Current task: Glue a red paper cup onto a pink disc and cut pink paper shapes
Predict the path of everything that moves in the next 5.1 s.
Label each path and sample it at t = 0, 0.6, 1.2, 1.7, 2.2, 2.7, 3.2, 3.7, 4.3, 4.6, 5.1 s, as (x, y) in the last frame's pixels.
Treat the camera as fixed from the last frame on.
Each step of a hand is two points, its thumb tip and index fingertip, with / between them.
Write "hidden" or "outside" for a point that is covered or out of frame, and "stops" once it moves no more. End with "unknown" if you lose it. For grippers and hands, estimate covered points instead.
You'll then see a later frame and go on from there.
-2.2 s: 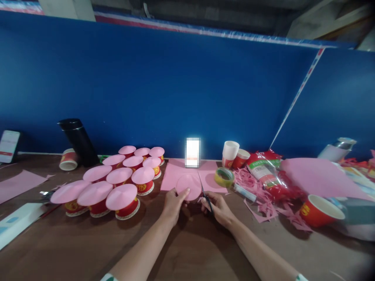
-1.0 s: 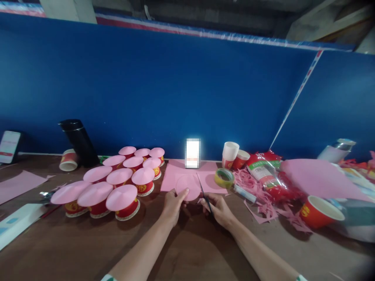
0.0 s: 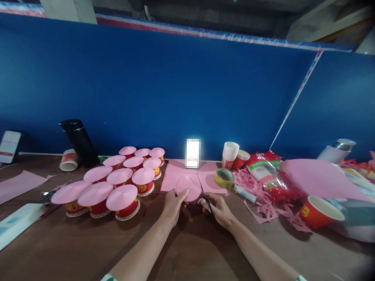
right hand: (202, 201)/(199, 199) (202, 201)/(198, 199) (202, 201)/(198, 199) (202, 201)/(198, 198) (202, 201)/(198, 199) (202, 201)/(199, 199) (202, 201)/(198, 200) (202, 200)/(198, 200) (206, 196)/(210, 192) (206, 196)/(213, 197) (205, 199)/(213, 200)

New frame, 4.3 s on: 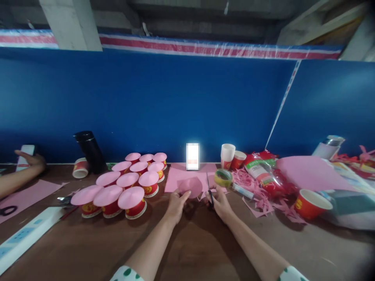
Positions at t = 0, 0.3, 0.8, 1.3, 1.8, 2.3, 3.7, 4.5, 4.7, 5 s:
right hand: (206, 193)/(209, 190) (205, 193)/(212, 194) (204, 196)/(212, 196) (204, 195)/(211, 196) (203, 192)/(210, 193) (204, 194)/(209, 195) (202, 199)/(199, 200) stops

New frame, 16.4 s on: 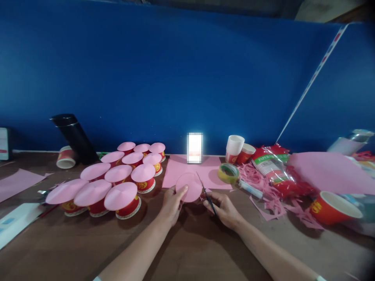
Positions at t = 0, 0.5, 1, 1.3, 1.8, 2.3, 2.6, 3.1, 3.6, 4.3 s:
left hand: (188, 185)/(190, 184) (189, 186)/(190, 184) (189, 186)/(190, 184) (188, 185)/(189, 183) (189, 185)/(191, 185) (191, 186)/(191, 185) (190, 186)/(191, 185) (188, 185)/(190, 184) (188, 185)/(189, 184) (195, 190)/(194, 193)

